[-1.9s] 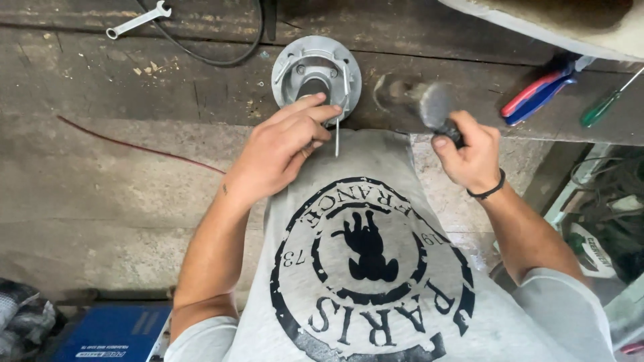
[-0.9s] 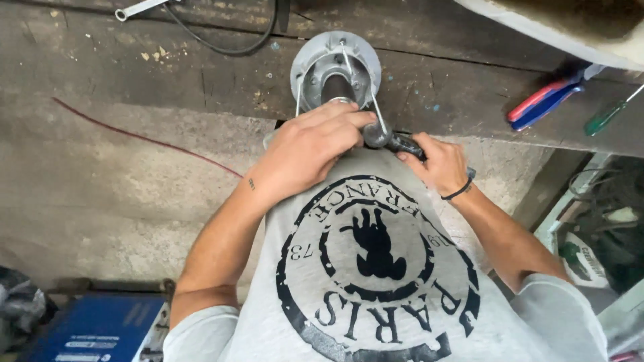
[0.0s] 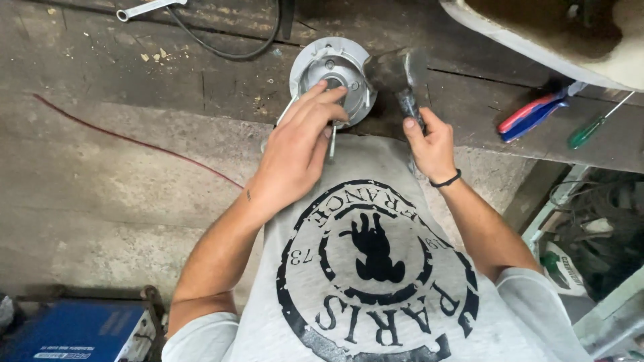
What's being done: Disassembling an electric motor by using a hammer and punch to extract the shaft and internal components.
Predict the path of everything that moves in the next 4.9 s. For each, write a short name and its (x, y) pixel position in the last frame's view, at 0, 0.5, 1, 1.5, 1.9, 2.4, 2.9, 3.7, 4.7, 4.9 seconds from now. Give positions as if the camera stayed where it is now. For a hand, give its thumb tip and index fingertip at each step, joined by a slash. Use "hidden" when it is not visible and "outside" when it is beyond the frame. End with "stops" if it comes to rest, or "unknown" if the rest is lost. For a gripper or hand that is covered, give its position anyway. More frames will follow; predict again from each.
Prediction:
small steel sledge hammer: (404, 85) (430, 125) (395, 144) (426, 134) (409, 131) (399, 118) (433, 120) (419, 103) (452, 82) (429, 74)
gray motor end cap with shaft and bolts: (331, 84) (327, 82) (341, 82) (356, 80) (346, 76) (348, 79) (346, 76) (344, 73) (335, 80) (335, 81)
left hand: (324, 127)/(343, 121) (321, 115)/(331, 115) (319, 108)/(326, 113) (342, 114)/(348, 121) (343, 119)/(350, 132) (347, 109)/(353, 117) (332, 105)/(339, 115) (334, 110)/(346, 107) (327, 132)/(342, 133) (326, 135)/(339, 135)
right hand: (411, 119)/(408, 122) (429, 148)/(437, 144) (405, 162)/(413, 157) (424, 156)/(433, 152) (420, 158)/(429, 151) (406, 146)/(416, 143) (436, 145)/(442, 142) (435, 136)/(446, 127) (451, 120)/(456, 111) (422, 106)/(433, 102)

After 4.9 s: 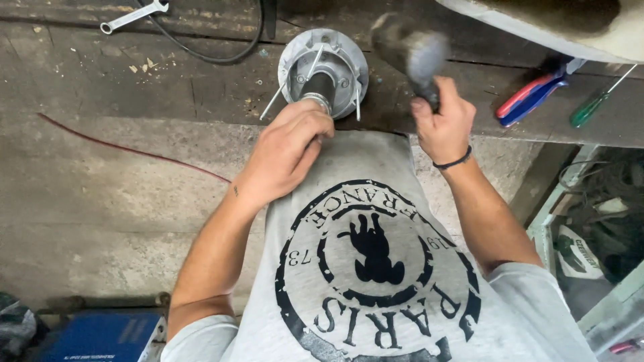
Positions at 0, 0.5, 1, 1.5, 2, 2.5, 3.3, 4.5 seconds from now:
small steel sledge hammer: (420, 64) (410, 96) (399, 67) (427, 87) (406, 90) (491, 52) (421, 86) (388, 72)
gray motor end cap with shaft and bolts: (322, 80) (317, 77) (320, 80) (317, 78) (321, 72) (323, 79) (335, 76) (322, 77)
left hand: (317, 135)/(330, 134) (308, 120)/(322, 117) (318, 129)/(330, 128) (320, 129)/(328, 127) (324, 133)/(332, 132) (334, 142)/(343, 141) (334, 130)/(338, 127) (332, 112)/(341, 115)
right hand: (415, 98)/(427, 93) (426, 126)/(428, 126) (409, 102)/(421, 104) (436, 125)/(443, 120) (411, 127)/(420, 126) (461, 104)/(448, 95) (424, 123)/(429, 116) (403, 109)/(417, 106)

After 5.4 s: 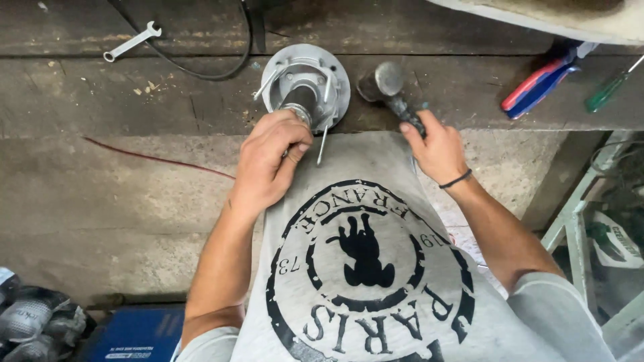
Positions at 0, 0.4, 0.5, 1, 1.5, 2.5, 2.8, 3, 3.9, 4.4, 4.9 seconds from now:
small steel sledge hammer: (390, 93) (411, 82) (411, 90) (414, 85) (339, 57) (384, 87) (411, 58) (375, 78) (370, 77) (416, 113) (389, 119)
gray motor end cap with shaft and bolts: (304, 95) (304, 94) (303, 97) (300, 95) (296, 98) (287, 101) (291, 104) (293, 105) (288, 101) stops
left hand: (304, 139)/(309, 141) (298, 148)/(303, 152) (300, 150)/(304, 154) (311, 151)/(317, 154) (294, 154)/(305, 159) (292, 156)/(304, 162) (299, 170)/(310, 176) (302, 172)/(314, 179) (298, 163)/(306, 168) (311, 164)/(320, 168) (315, 161)/(326, 160)
right hand: (401, 123)/(410, 120) (421, 122)/(425, 113) (413, 125)/(419, 117) (427, 121)/(433, 118) (371, 87)/(387, 76) (402, 118)/(412, 112) (421, 106)/(423, 101) (387, 112)/(402, 104) (386, 112)/(393, 106) (425, 142)/(433, 143) (403, 137)/(414, 125)

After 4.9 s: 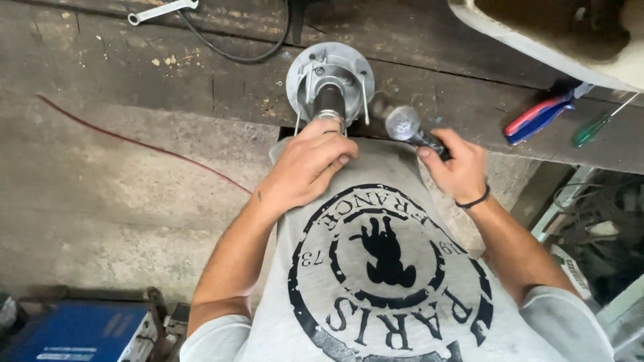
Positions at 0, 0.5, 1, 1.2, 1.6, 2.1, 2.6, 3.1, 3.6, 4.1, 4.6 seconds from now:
small steel sledge hammer: (409, 128) (419, 77) (412, 109) (406, 134) (452, 89) (430, 100) (411, 120) (417, 56) (399, 86) (411, 84) (418, 113)
gray motor end cap with shaft and bolts: (329, 93) (326, 92) (329, 88) (332, 89) (327, 84) (324, 87) (331, 79) (335, 82) (338, 84) (339, 81) (356, 76)
left hand: (347, 152)/(356, 153) (349, 156)/(356, 157) (356, 145)/(373, 142) (356, 145)/(371, 144) (335, 115)/(340, 110) (334, 110)/(338, 102) (332, 121)/(347, 115) (329, 140)/(335, 145) (367, 129)/(374, 125) (368, 126)/(378, 124) (359, 100)/(368, 97)
right hand: (421, 146)/(431, 136) (424, 110)/(430, 90) (428, 136)/(438, 126) (421, 156)/(430, 147) (463, 126)/(464, 121) (428, 126)/(439, 120) (429, 146)/(438, 144) (433, 100)/(436, 96) (420, 115)/(432, 106) (427, 121)/(431, 117) (430, 146)/(429, 147)

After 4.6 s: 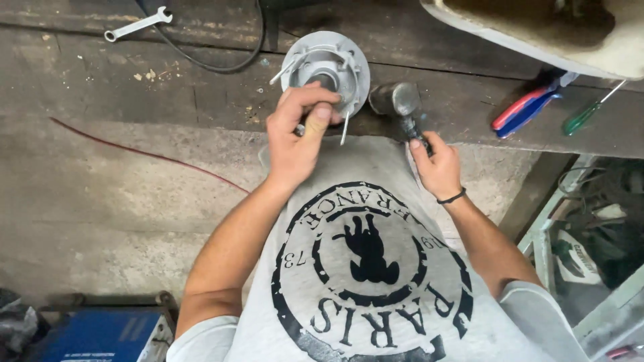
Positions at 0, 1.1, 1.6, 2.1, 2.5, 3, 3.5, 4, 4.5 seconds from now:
small steel sledge hammer: (402, 109) (451, 133) (391, 131) (380, 130) (389, 153) (380, 143) (399, 111) (396, 112) (379, 145)
gray motor end cap with shaft and bolts: (324, 80) (331, 81) (324, 84) (320, 84) (315, 79) (325, 84) (318, 89) (317, 90) (326, 99)
left hand: (328, 104)/(338, 100) (346, 113)/(353, 119) (352, 122)/(364, 117) (325, 92)/(336, 92) (368, 99)/(369, 98) (378, 123)/(393, 106) (348, 137)/(358, 114) (344, 112)/(357, 108) (364, 130)/(368, 111)
right hand: (416, 142)/(415, 142) (422, 143)/(428, 132) (396, 154)/(400, 149) (391, 149)/(399, 138) (406, 167)/(407, 154) (389, 159)/(394, 149) (406, 139)/(409, 132) (406, 143)/(408, 141) (391, 161)/(403, 152)

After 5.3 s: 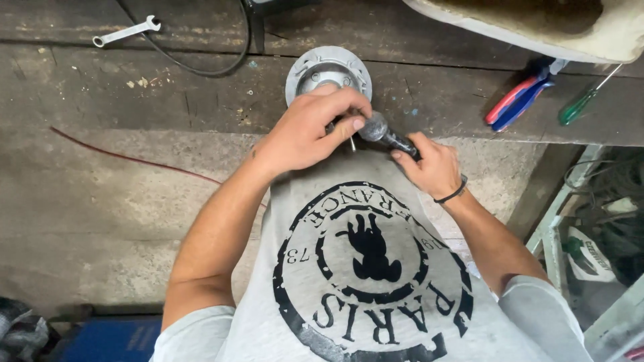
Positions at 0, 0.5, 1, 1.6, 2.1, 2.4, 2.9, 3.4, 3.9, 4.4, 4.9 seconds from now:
small steel sledge hammer: (383, 134) (396, 135) (402, 149) (418, 148) (399, 153) (407, 160) (405, 116) (388, 117) (410, 110) (412, 117) (441, 95)
gray motor end cap with shaft and bolts: (328, 89) (325, 85) (316, 86) (321, 92) (343, 92) (340, 88) (346, 89) (332, 84) (351, 88) (354, 101) (337, 106)
left hand: (363, 119)/(371, 113) (354, 123)/(357, 118) (347, 119)/(354, 113) (360, 118)/(365, 113) (383, 138)/(389, 131) (361, 114)/(370, 107) (384, 113)/(388, 108) (364, 118)/(370, 117) (337, 124)/(339, 124) (368, 138)/(361, 108) (358, 160)/(360, 122)
right hand: (395, 153)/(408, 142) (393, 151)/(407, 148) (413, 171)/(417, 169) (426, 170)/(436, 168) (399, 169)/(406, 166) (417, 179)/(420, 181) (415, 142)/(421, 143) (408, 146)/(412, 147) (419, 137)/(426, 132) (386, 123)/(402, 92) (412, 97)/(422, 75)

